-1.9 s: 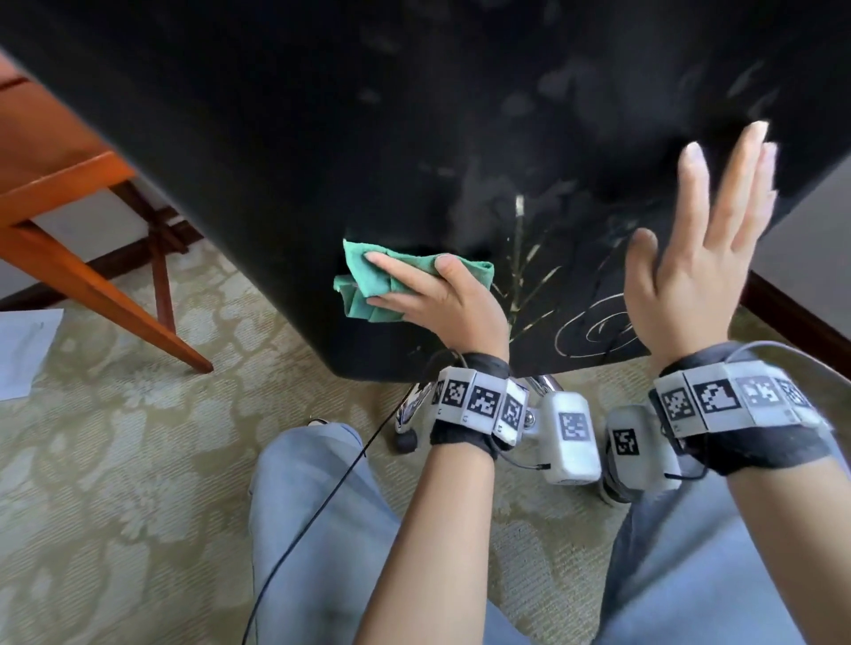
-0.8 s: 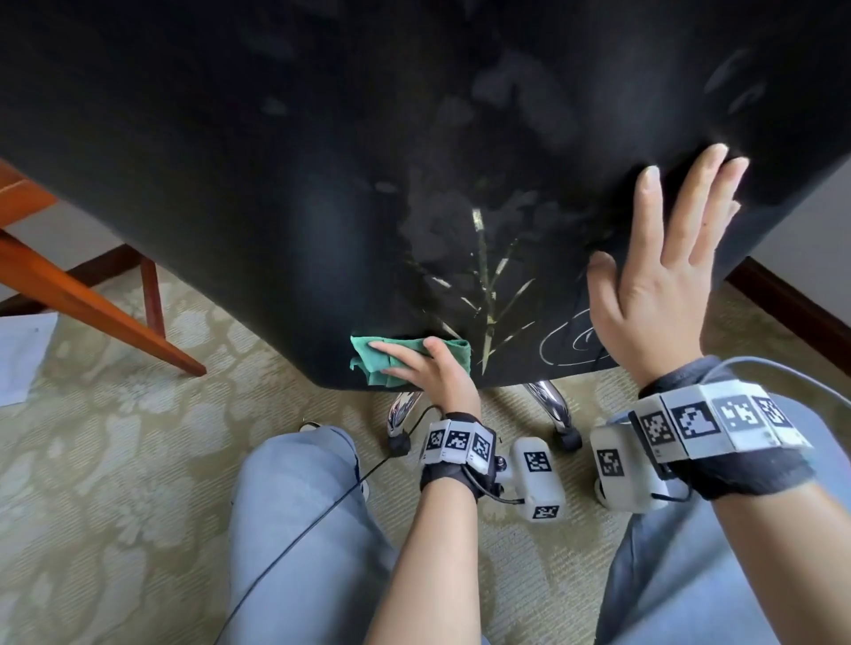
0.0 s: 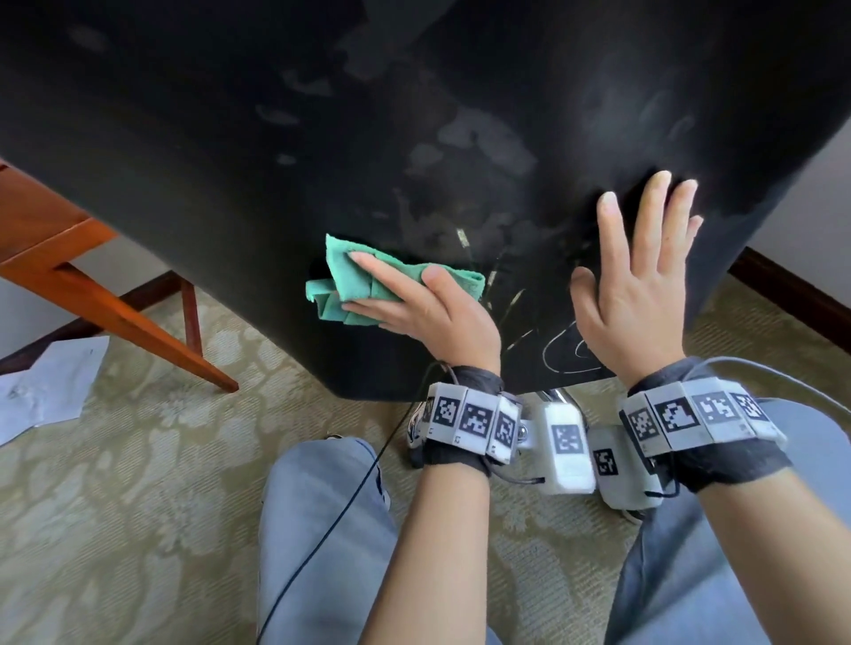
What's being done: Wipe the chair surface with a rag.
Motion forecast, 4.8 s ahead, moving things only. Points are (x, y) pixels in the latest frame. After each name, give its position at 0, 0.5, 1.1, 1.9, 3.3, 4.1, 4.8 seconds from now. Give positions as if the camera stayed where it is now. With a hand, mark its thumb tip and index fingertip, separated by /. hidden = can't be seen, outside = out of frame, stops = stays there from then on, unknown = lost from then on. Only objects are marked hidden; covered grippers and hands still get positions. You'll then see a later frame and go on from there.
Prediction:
green rag: (386, 285) (401, 308) (400, 273) (396, 226) (309, 29) (302, 26) outside
left hand: (427, 273)/(348, 255) (431, 286)/(356, 283) (469, 262)/(387, 240) (455, 201)/(348, 181) outside (439, 28)/outside outside
right hand: (590, 267)/(605, 197) (589, 265)/(605, 197) (593, 270)/(600, 202) (593, 270)/(603, 205) (599, 289)/(611, 209) (677, 224)/(697, 121) (699, 125)/outside

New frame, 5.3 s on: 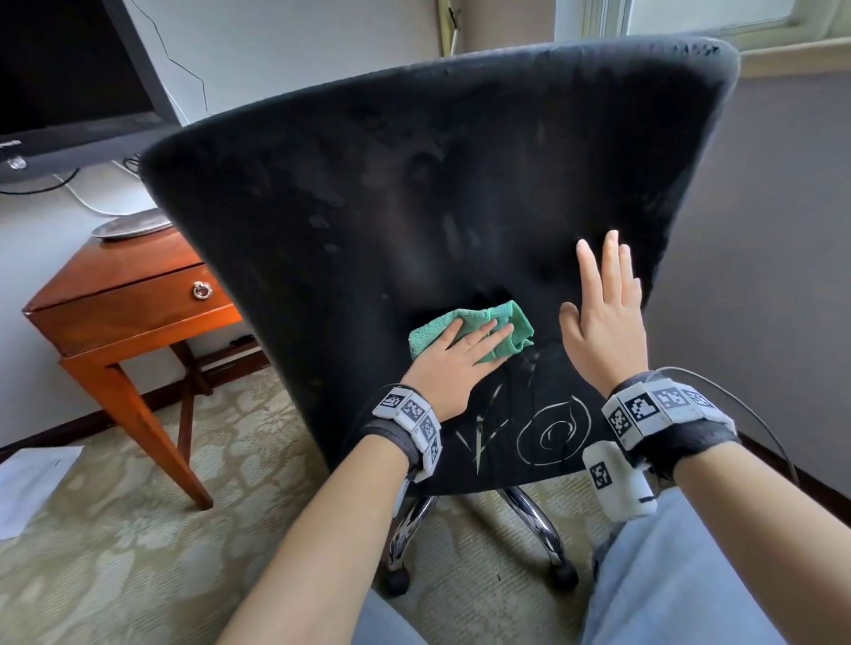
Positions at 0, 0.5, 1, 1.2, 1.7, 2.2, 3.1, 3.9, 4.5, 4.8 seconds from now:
green rag: (472, 335) (471, 343) (479, 340) (470, 334) (507, 318) (573, 305) (550, 318) (632, 243) (665, 225) (606, 268)
left hand: (468, 372)/(506, 347) (436, 370)/(477, 355) (442, 350)/(483, 318) (422, 297)/(450, 268) (404, 293)/(439, 269) (451, 343)/(481, 297) (465, 341)/(490, 284) (450, 337)/(484, 280) (448, 339)/(480, 280) (455, 347)/(485, 282)
right hand: (572, 307)/(582, 245) (513, 363)/(504, 361) (448, 369)/(465, 315) (428, 354)/(466, 311) (457, 317)/(503, 292) (532, 309)/(578, 281) (513, 323)/(555, 292) (599, 246)/(643, 226) (644, 215)/(680, 202) (577, 269)/(615, 243)

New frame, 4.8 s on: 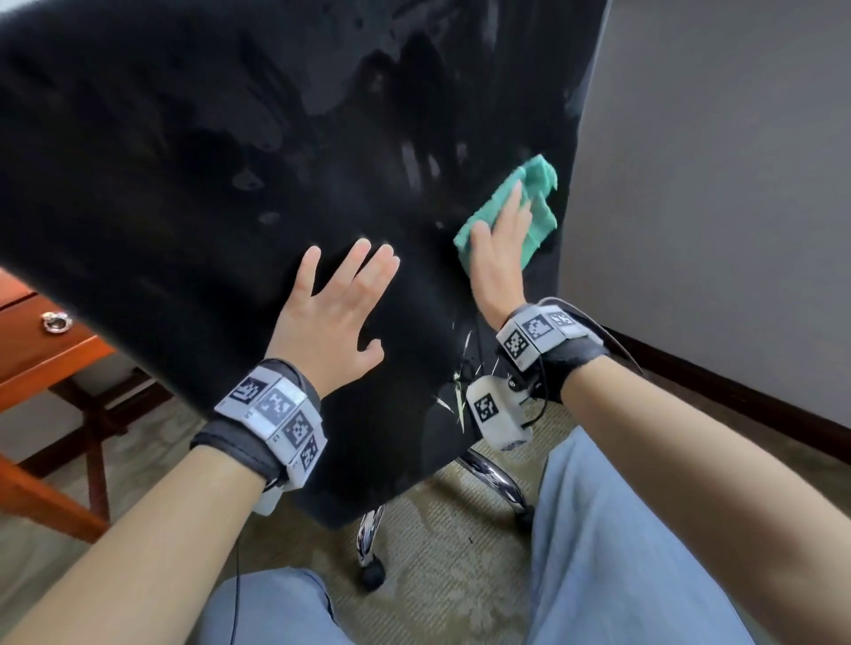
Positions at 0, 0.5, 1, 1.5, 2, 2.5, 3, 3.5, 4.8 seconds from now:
green rag: (511, 217) (541, 133) (553, 165) (566, 154) (467, 154) (471, 232) (482, 262) (472, 331) (556, 265)
left hand: (366, 335)/(381, 255) (364, 330)/(380, 253) (370, 334)/(383, 252) (376, 333)/(389, 251) (373, 340)/(382, 259) (356, 340)/(372, 258) (353, 339)/(369, 261) (353, 341)/(369, 265) (349, 335)/(360, 261)
right hand: (480, 223)/(515, 188) (502, 156)/(542, 102) (519, 171)/(558, 138) (531, 136)/(562, 112) (427, 184)/(461, 122) (429, 262)/(454, 211) (447, 271)/(483, 238) (448, 334)/(484, 309) (546, 259)/(566, 250)

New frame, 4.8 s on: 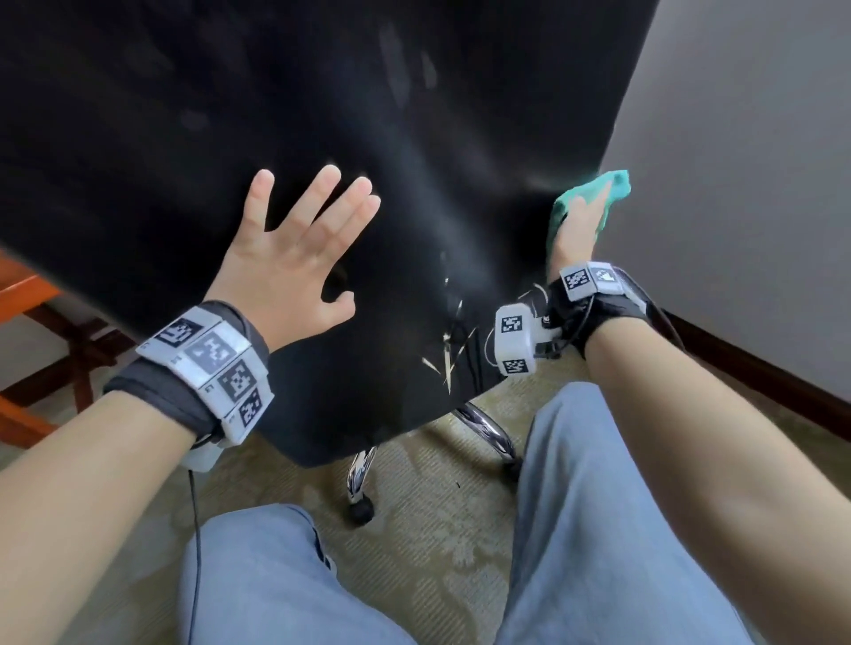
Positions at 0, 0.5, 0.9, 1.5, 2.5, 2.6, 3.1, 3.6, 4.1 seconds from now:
green rag: (585, 210) (602, 168) (531, 233) (533, 239) (574, 204) (548, 237) (491, 270) (480, 286) (466, 239)
left hand: (347, 277)/(362, 187) (350, 280)/(369, 189) (352, 282)/(367, 188) (354, 283)/(373, 186) (355, 289)/(368, 188) (358, 290)/(374, 187) (358, 291)/(373, 190) stops
right hand: (575, 202)/(598, 193) (600, 152)/(619, 148) (500, 232)/(545, 206) (506, 239)/(547, 215) (546, 207)/(588, 183) (524, 228)/(563, 210) (452, 270)/(496, 244) (453, 295)/(488, 263) (429, 249)/(479, 209)

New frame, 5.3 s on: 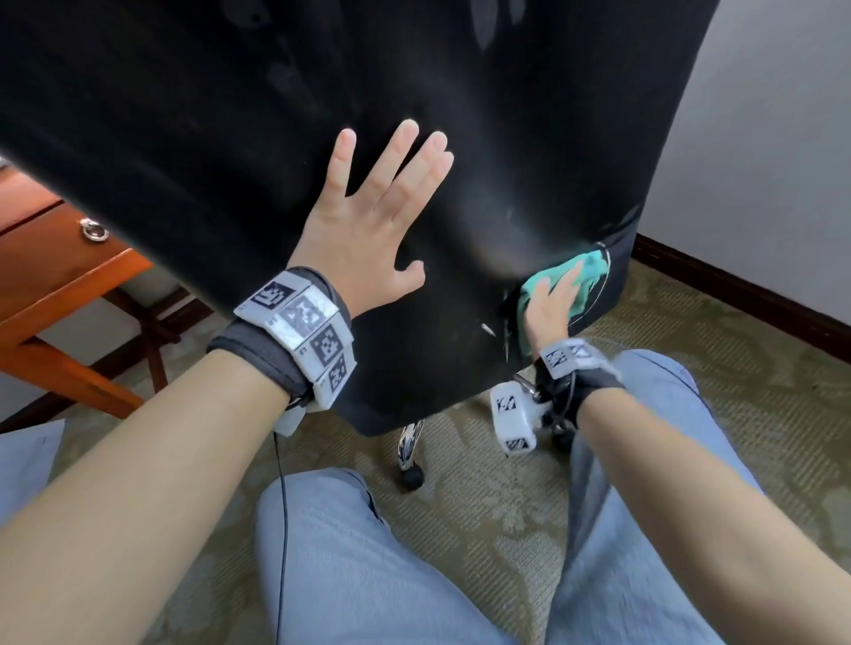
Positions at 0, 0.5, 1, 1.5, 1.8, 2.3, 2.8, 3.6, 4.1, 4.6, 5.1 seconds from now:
green rag: (562, 293) (476, 351) (576, 259) (502, 363) (488, 347) (507, 351) (450, 347) (523, 283) (534, 331) (551, 237) (529, 224)
left hand: (424, 261)/(449, 157) (424, 263)/(443, 153) (429, 260)/(447, 148) (427, 264)/(446, 153) (428, 261)/(447, 153) (426, 264)/(445, 156) (418, 264)/(437, 160) (423, 265)/(438, 154) (423, 266)/(440, 160) (417, 262)/(434, 159) (414, 266)/(432, 163)
right hand: (544, 281)/(579, 268) (454, 344)/(493, 333) (559, 242)/(591, 228) (485, 355)/(519, 349) (488, 324)/(510, 329) (499, 328)/(513, 336) (425, 335)/(470, 327) (484, 299)/(516, 258) (510, 333)/(541, 310) (502, 267)/(541, 214) (482, 265)/(490, 215)

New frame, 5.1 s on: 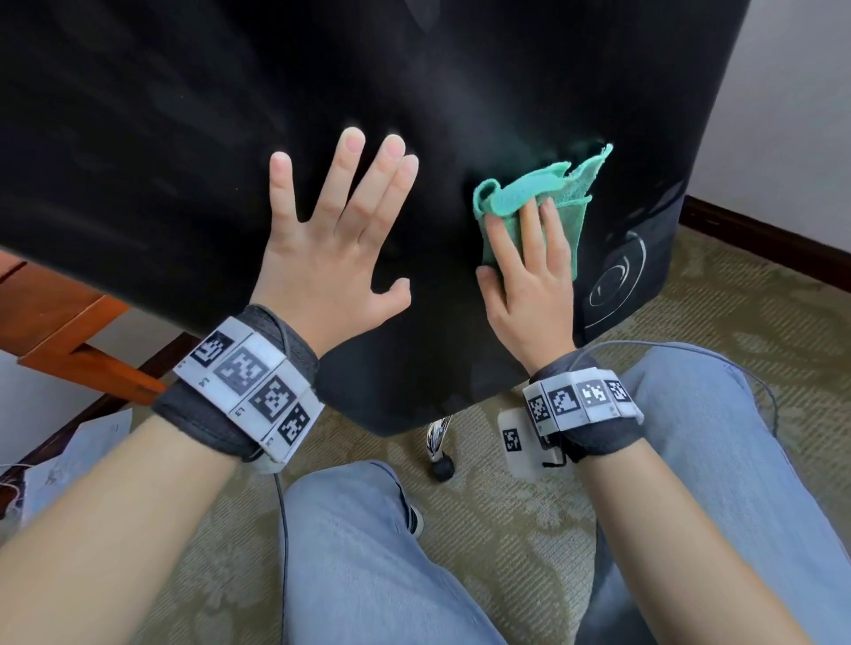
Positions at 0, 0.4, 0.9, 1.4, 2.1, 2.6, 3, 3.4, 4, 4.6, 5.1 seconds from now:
green rag: (539, 215) (547, 257) (595, 255) (666, 212) (660, 224) (623, 286) (626, 247) (584, 336) (568, 267) (666, 220) (637, 265)
left hand: (405, 275)/(404, 162) (404, 273)/(405, 159) (400, 268)/(404, 161) (420, 263)/(423, 152) (417, 257)/(415, 148) (411, 264)/(411, 160) (407, 263)/(408, 159) (404, 261)/(402, 156) (399, 261)/(390, 156) (414, 258)/(408, 150) (414, 256)/(405, 146)
right hand: (487, 265)/(491, 209) (493, 305)/(492, 249) (562, 258)/(612, 219) (652, 203)/(690, 186) (660, 213)/(680, 208) (608, 270)/(639, 265) (599, 248)/(645, 226) (593, 316)/(614, 321) (531, 267)/(581, 234) (665, 200)/(687, 190) (633, 236)/(656, 235)

